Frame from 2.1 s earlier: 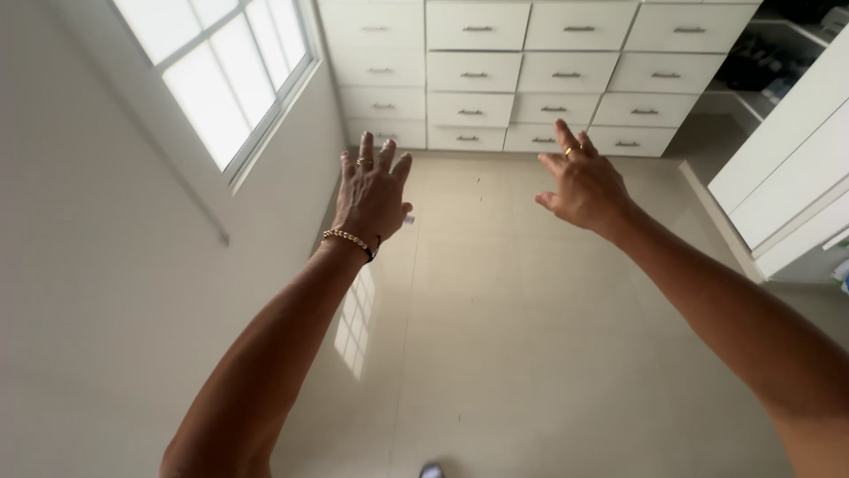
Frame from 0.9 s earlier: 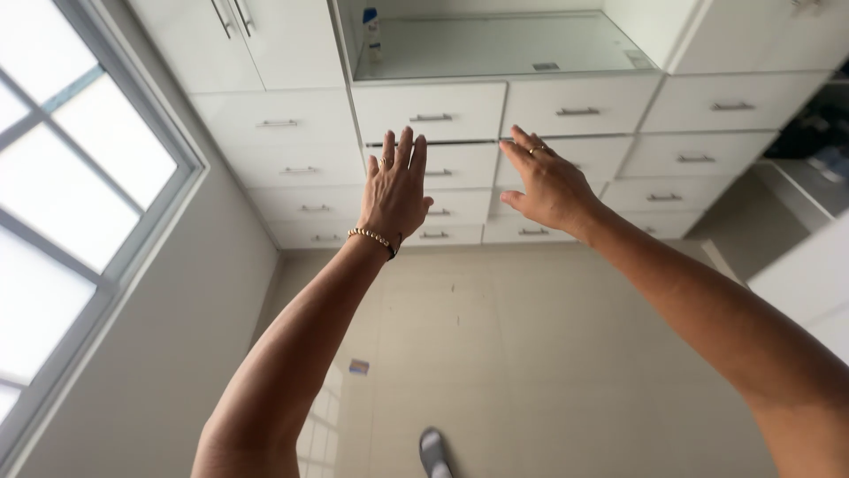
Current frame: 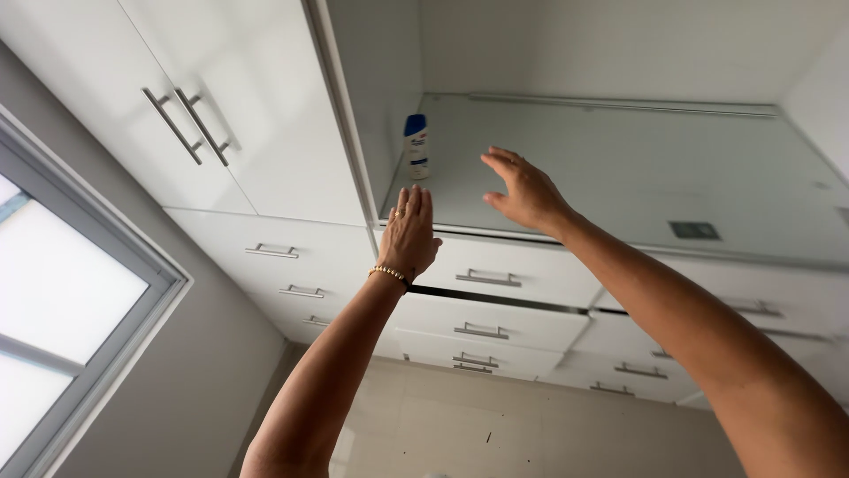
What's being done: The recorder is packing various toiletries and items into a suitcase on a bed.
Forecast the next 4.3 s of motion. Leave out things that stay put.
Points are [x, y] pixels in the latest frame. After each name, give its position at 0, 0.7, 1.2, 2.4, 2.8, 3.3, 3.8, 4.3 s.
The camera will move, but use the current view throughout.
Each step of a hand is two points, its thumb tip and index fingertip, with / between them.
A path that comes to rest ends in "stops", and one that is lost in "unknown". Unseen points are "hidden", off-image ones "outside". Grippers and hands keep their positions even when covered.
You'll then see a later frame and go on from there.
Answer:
white shampoo bottle with blue cap: [417, 146] [455, 118] [420, 92] [645, 400] outside hidden hidden hidden
left hand: [438, 242]/[424, 191] [452, 202]/[426, 178] [429, 145]/[414, 152] [797, 358]/[661, 394] outside unknown
right hand: [487, 199]/[486, 156] [448, 131]/[447, 106] [429, 123]/[408, 127] [632, 332]/[708, 387] outside unknown

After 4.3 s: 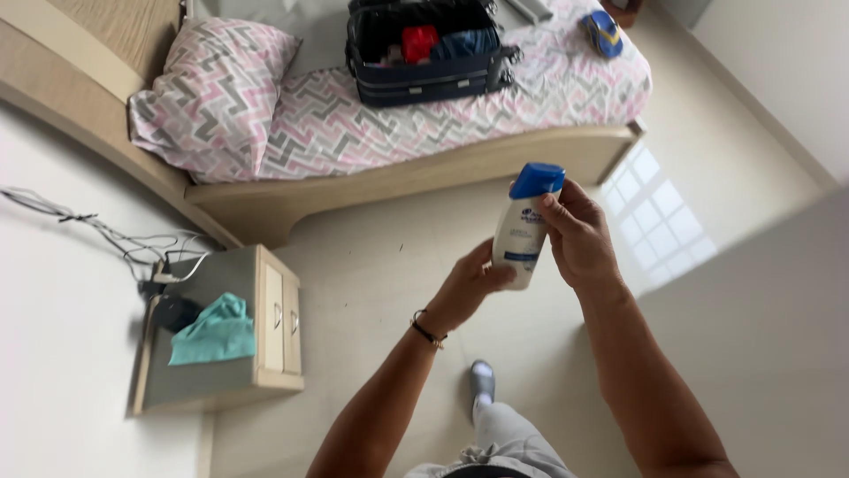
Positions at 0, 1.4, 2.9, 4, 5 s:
white shampoo bottle with blue cap: [525, 226] [386, 8] [374, 56] [378, 46] hidden
left hand: [513, 267]/[516, 237] [395, 30]/[387, 24] [381, 77]/[375, 79] [378, 55]/[380, 66] [593, 8]/outside
right hand: [545, 197]/[535, 175] [385, 10]/[387, 11] [367, 56]/[379, 45] [375, 52]/[382, 37] [603, 94]/[660, 46]

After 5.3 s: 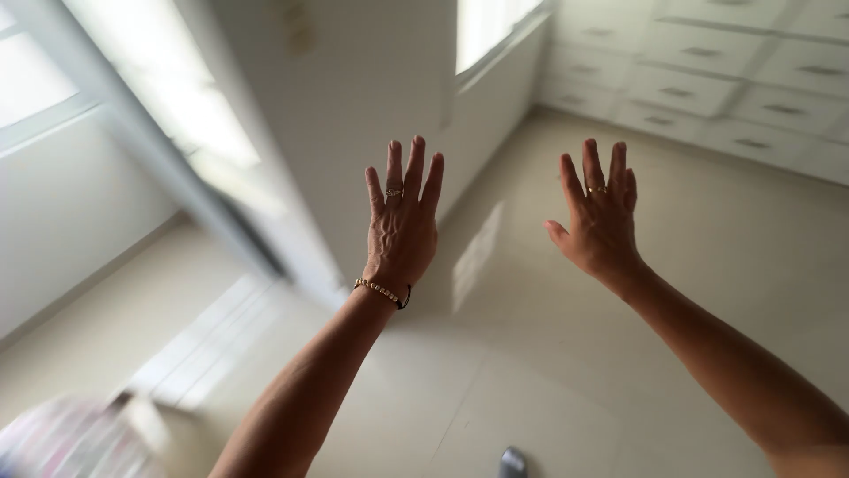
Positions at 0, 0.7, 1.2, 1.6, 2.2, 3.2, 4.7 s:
pink toothbrush case base: hidden hidden hidden hidden hidden outside [578, 83]
pink toothbrush case lid with blue hook: hidden hidden hidden hidden hidden outside [589, 14]
left hand: [408, 211]/[436, 155] [580, 65]/[628, 23] [589, 84]/[631, 48] [606, 95]/[640, 67] [686, 55]/[741, 16] outside [591, 93]/[568, 79]
right hand: [547, 228]/[564, 158] [692, 118]/[732, 57] [695, 135]/[728, 81] [695, 156]/[728, 109] [773, 121]/[830, 64] outside outside

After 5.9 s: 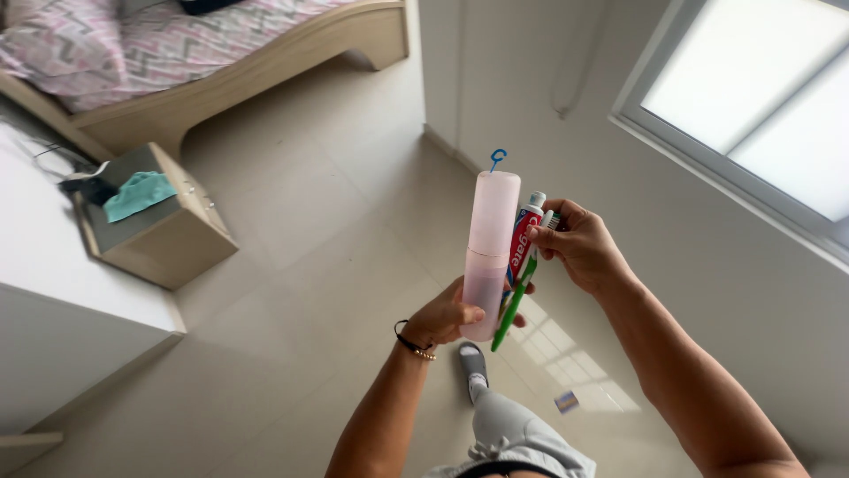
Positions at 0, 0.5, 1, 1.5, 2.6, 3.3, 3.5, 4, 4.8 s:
pink toothbrush case base: [483, 295] [366, 139] [218, 56] [181, 4] outside outside outside outside outside
pink toothbrush case lid with blue hook: [495, 212] [354, 74] outside outside outside outside outside outside outside
Colgate toothpaste tube: [521, 250] [375, 76] [220, 3] outside outside outside outside outside outside
green and white toothbrush: [523, 281] [404, 112] [308, 15] outside outside outside outside outside outside
left hand: [480, 315]/[515, 276] [374, 155]/[394, 135] [226, 77]/[262, 60] [190, 19]/[215, 9] outside outside outside outside outside
right hand: [531, 228]/[531, 216] [412, 111]/[402, 120] [314, 17]/[321, 25] outside outside outside outside outside outside

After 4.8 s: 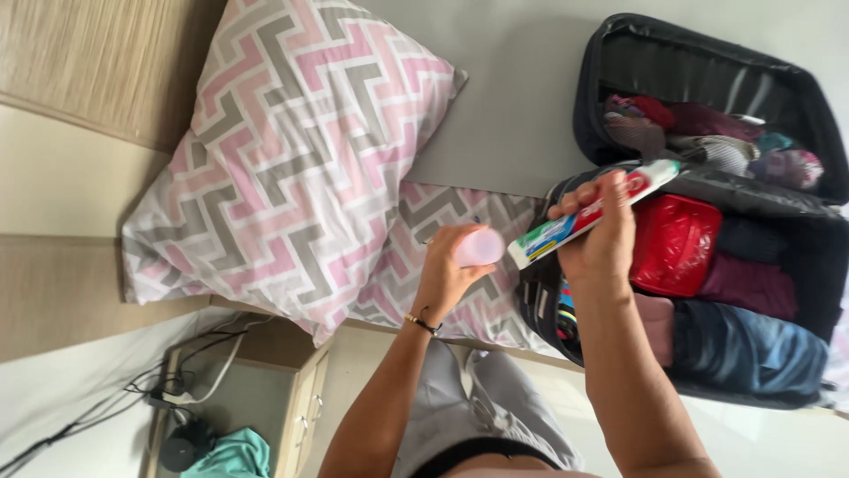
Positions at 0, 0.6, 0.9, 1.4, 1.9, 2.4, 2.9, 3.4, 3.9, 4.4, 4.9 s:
pink toothbrush case base: [478, 248] [529, 276] [526, 273] [482, 258] [459, 244] [446, 252] [503, 256] [565, 310] [612, 352] [677, 285] [587, 294]
pink toothbrush case lid with blue hook: [492, 258] [482, 272] [482, 272] hidden hidden hidden [688, 239] [820, 378] outside outside [695, 315]
Colgate toothpaste tube: [589, 215] [675, 283] [645, 310] [515, 286] [474, 253] [463, 250] [562, 274] [650, 359] [754, 389] [810, 329] [665, 307]
green and white toothbrush: [609, 261] [736, 270] [722, 298] [523, 260] [486, 230] [468, 228] [560, 261] hidden hidden hidden hidden
left hand: [493, 268]/[482, 227] [567, 339]/[555, 287] [569, 330]/[555, 276] [517, 293]/[508, 248] [485, 270]/[465, 228] [472, 269]/[447, 226] [544, 302]/[537, 250] [628, 395]/[634, 335] [721, 445]/[712, 408] [756, 334]/[782, 291] [634, 287]/[629, 284]
right hand: [614, 176]/[598, 194] [664, 269]/[677, 251] [634, 305]/[647, 283] [530, 352]/[597, 205] [465, 288]/[471, 223] [489, 205]/[491, 212] [713, 250]/[753, 179] [821, 400]/outside [843, 439]/outside [817, 357]/[844, 309] [693, 330]/[702, 303]

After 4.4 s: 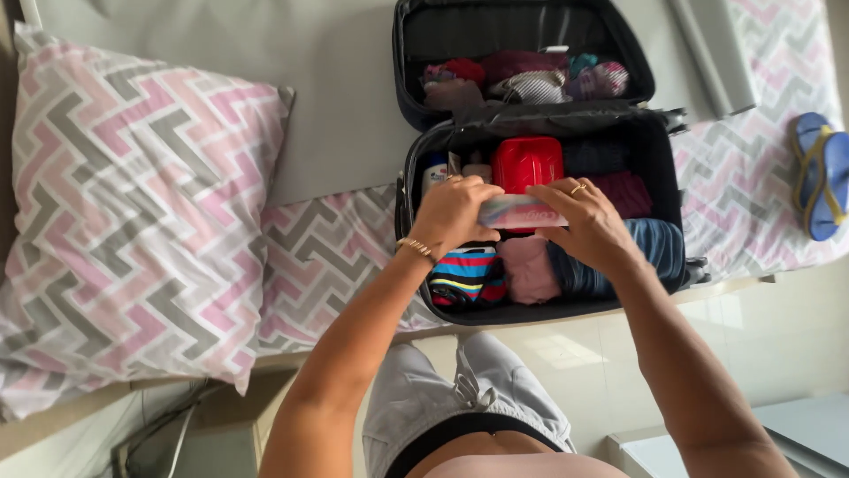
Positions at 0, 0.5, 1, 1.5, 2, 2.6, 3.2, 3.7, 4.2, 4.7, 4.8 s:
pink toothbrush case base: [495, 212] [463, 247] [466, 241] [444, 235] [432, 242] [432, 242] hidden hidden hidden hidden hidden
pink toothbrush case lid with blue hook: [541, 211] [510, 233] [514, 227] [498, 219] [536, 261] [610, 344] hidden hidden hidden hidden hidden
Colgate toothpaste tube: [525, 214] [487, 235] [492, 227] hidden hidden hidden hidden hidden hidden hidden hidden
left hand: [496, 234]/[499, 191] [460, 228]/[460, 228] [462, 224]/[461, 223] [479, 244]/[447, 222] [521, 240]/[517, 200] [810, 449]/outside outside outside unknown
right hand: [542, 233]/[531, 189] [512, 246]/[506, 221] [514, 233]/[514, 231] [486, 245]/[474, 224] [536, 248]/[534, 210] outside outside outside unknown

